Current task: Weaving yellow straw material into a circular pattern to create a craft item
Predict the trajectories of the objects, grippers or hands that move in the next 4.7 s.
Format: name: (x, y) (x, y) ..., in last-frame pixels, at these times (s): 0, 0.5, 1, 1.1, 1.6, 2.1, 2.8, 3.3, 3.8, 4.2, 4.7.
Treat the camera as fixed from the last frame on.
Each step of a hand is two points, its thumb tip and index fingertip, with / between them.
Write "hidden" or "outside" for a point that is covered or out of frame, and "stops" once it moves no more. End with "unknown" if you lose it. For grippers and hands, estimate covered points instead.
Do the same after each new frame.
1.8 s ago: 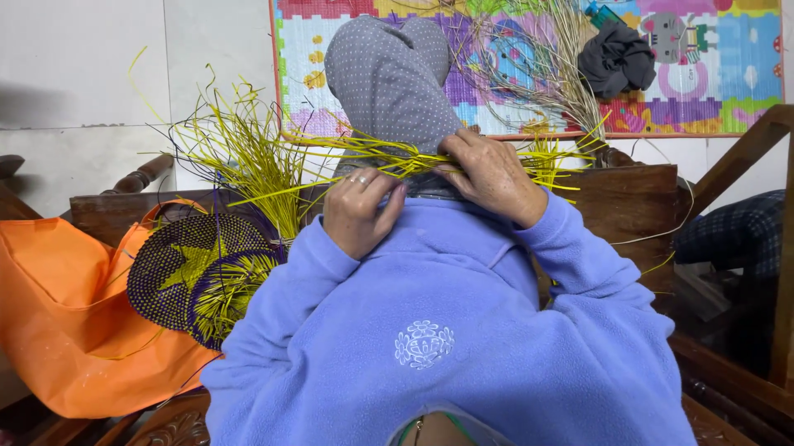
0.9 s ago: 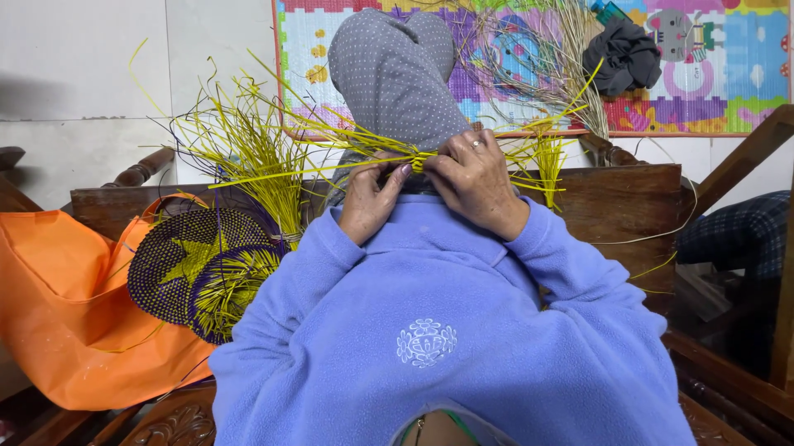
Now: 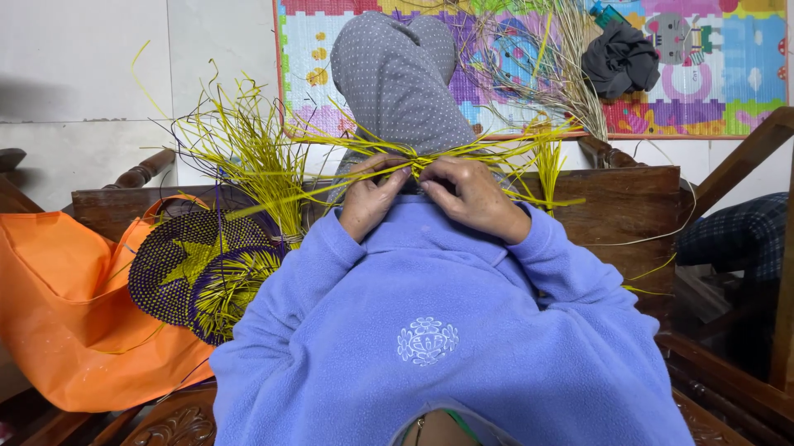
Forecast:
yellow straw weaving piece: (418, 164) (418, 150) (418, 149) (417, 151) (416, 153) (418, 152) (410, 146) (426, 150) (427, 151) (446, 150) (434, 149)
left hand: (409, 168)/(412, 164) (415, 158)/(413, 156) (411, 153)/(410, 148) (411, 151)/(409, 149) (409, 148)/(409, 149) (413, 152)/(410, 146) (413, 157)/(409, 151) (425, 171)/(422, 159) (394, 162)/(401, 163) (439, 164)/(439, 153) (426, 160)/(429, 155)
right hand: (423, 187)/(421, 182) (420, 136)/(414, 130) (422, 161)/(423, 149) (425, 163)/(425, 155) (423, 165)/(419, 161) (421, 167)/(419, 162) (414, 160)/(405, 149) (424, 171)/(423, 171) (434, 192)/(421, 198) (446, 173)/(439, 162) (442, 165)/(448, 160)

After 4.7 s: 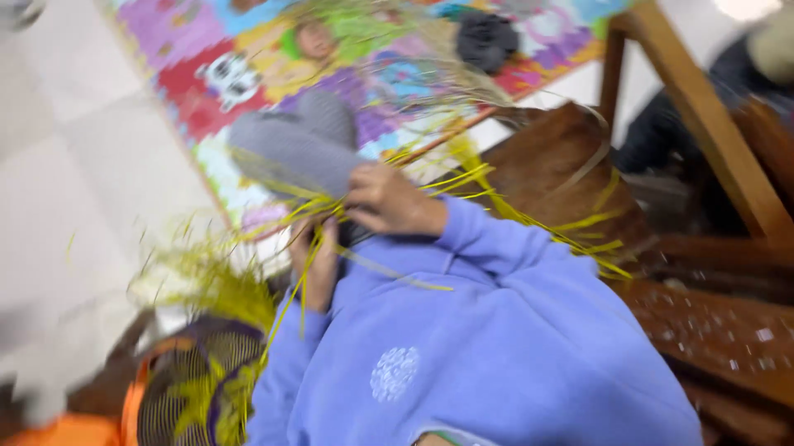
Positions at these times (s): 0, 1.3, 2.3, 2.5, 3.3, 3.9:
yellow straw weaving piece: (333, 207) (345, 200) (316, 210) (310, 211) (320, 212) (307, 215)
right hand: (347, 215)/(348, 210) (350, 200)/(343, 192) (329, 225)/(322, 212) (325, 217)/(326, 209) (337, 220)/(336, 224) (303, 220)/(305, 211)

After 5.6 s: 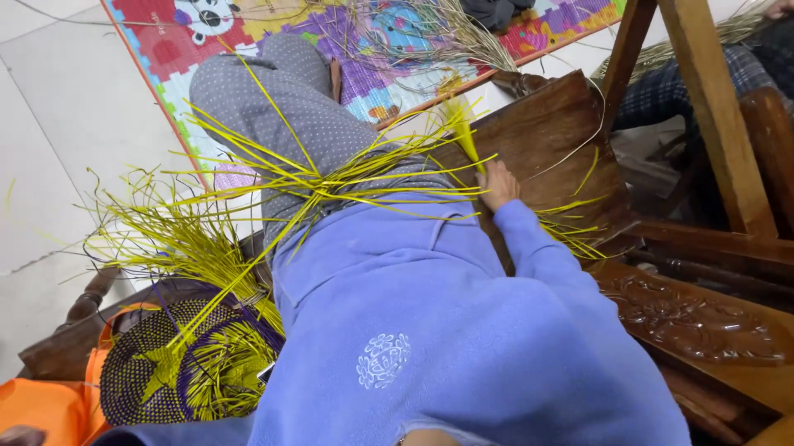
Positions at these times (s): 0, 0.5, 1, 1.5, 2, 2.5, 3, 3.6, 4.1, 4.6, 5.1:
tied yellow straw bundle: (486, 176) (681, 54) (593, 121) (575, 147) (573, 153) (562, 125) (541, 133) (633, 86) (510, 182) (454, 169) (454, 169)
single yellow straw strand: hidden hidden hidden hidden hidden hidden (378, 218) (343, 184) (314, 230) (403, 241) (363, 220)
right hand: (478, 173)/(487, 170) (758, 32)/outside (765, 75)/(736, 98) (751, 69)/(704, 108) (723, 83)/(704, 116) (721, 47)/(669, 84) (709, 55)/(648, 92) (731, 33)/(704, 59) (495, 188)/(514, 182) (399, 242)/(377, 225) (363, 234)/(362, 228)

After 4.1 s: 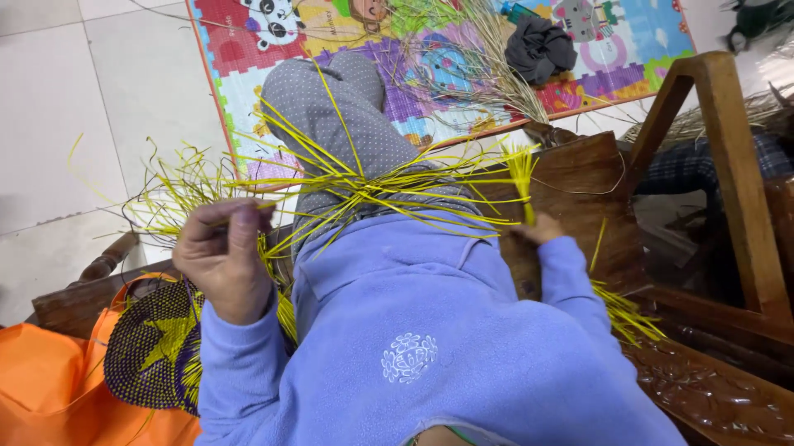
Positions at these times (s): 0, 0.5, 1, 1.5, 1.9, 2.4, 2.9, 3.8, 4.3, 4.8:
yellow straw weaving piece: (361, 190) (361, 190) (361, 190) (361, 190) (361, 190) (361, 190) (361, 190) (361, 190) (338, 201) (340, 203)
tied yellow straw bundle: (531, 221) (495, 187) stops
single yellow straw strand: (360, 219) (445, 241) (410, 217) (350, 195) (304, 243) (413, 167) (413, 195) (439, 167) (425, 241) (439, 242)
left hand: (250, 210)/(246, 213) (417, 242)/(423, 237) (403, 231)/(398, 239) (266, 295)/(269, 305) (119, 358)/(153, 343) (366, 186)/(369, 181) (389, 194)/(389, 184) (331, 236)/(334, 233) (224, 234)/(213, 227) (234, 429)/(274, 416)
right hand: (516, 223)/(535, 222) (440, 242)/(422, 222) (409, 228)/(408, 223) (448, 105)/(448, 109) (464, 102)/(462, 103) (412, 175)/(409, 166) (397, 195)/(400, 192) (519, 104)/(511, 99) (351, 185)/(351, 179) (345, 202)/(349, 196)

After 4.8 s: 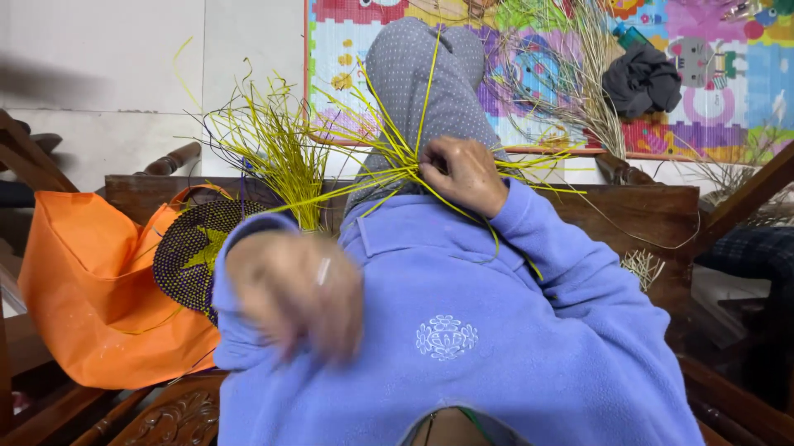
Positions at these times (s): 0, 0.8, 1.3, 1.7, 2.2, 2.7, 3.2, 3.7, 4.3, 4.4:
yellow straw weaving piece: (416, 170) (448, 139) (444, 151) (445, 151) (445, 150) (445, 149) (441, 145) (437, 143) (447, 152) (447, 154)
left hand: (305, 342)/(339, 343) (444, 153)/(440, 152) (436, 157)/(439, 153) (441, 155)/(443, 156) (447, 158)/(446, 157) (441, 160)/(445, 158) (440, 163)/(445, 160) (444, 160)/(443, 161) stops
right hand: (422, 170)/(427, 166) (452, 150)/(457, 146) (456, 157)/(458, 153) (456, 155)/(459, 151) (457, 153)/(462, 152) (457, 161)/(455, 162) (448, 147)/(452, 142) (446, 149)/(442, 142) (456, 166)/(457, 166) (458, 167)/(458, 170)

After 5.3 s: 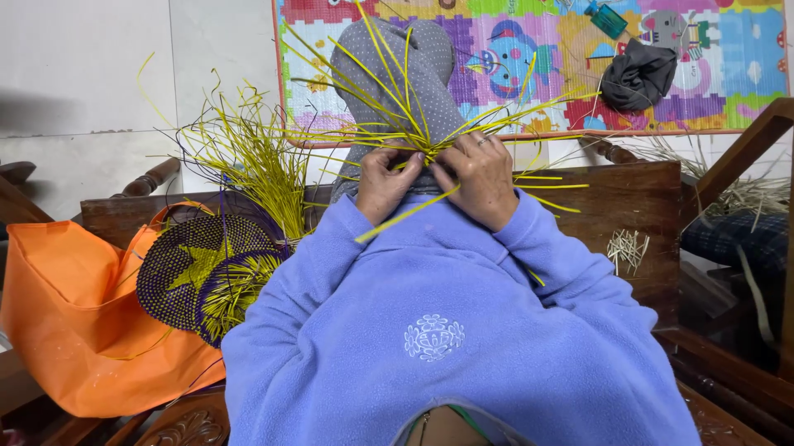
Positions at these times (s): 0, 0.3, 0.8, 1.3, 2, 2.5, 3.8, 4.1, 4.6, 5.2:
yellow straw weaving piece: (428, 151) (428, 150) (427, 147) (426, 155) (426, 153) (428, 151) (414, 148) (414, 148) (411, 146) (421, 155)
left hand: (422, 156)/(421, 157) (422, 158)/(419, 159) (426, 158)/(423, 154) (419, 154)/(417, 152) (413, 150)/(416, 161) (418, 158)/(418, 156) (406, 163)/(403, 161) (406, 162)/(406, 160) (411, 160)/(410, 157) (418, 162)/(421, 161)
right hand: (433, 164)/(441, 164) (432, 162)/(440, 160) (438, 163)/(436, 147) (438, 184)/(446, 186) (436, 180)/(443, 171) (434, 168)/(439, 167) (423, 164)/(408, 156) (423, 165)/(408, 158) (418, 162)/(406, 152) (424, 181)/(424, 180)

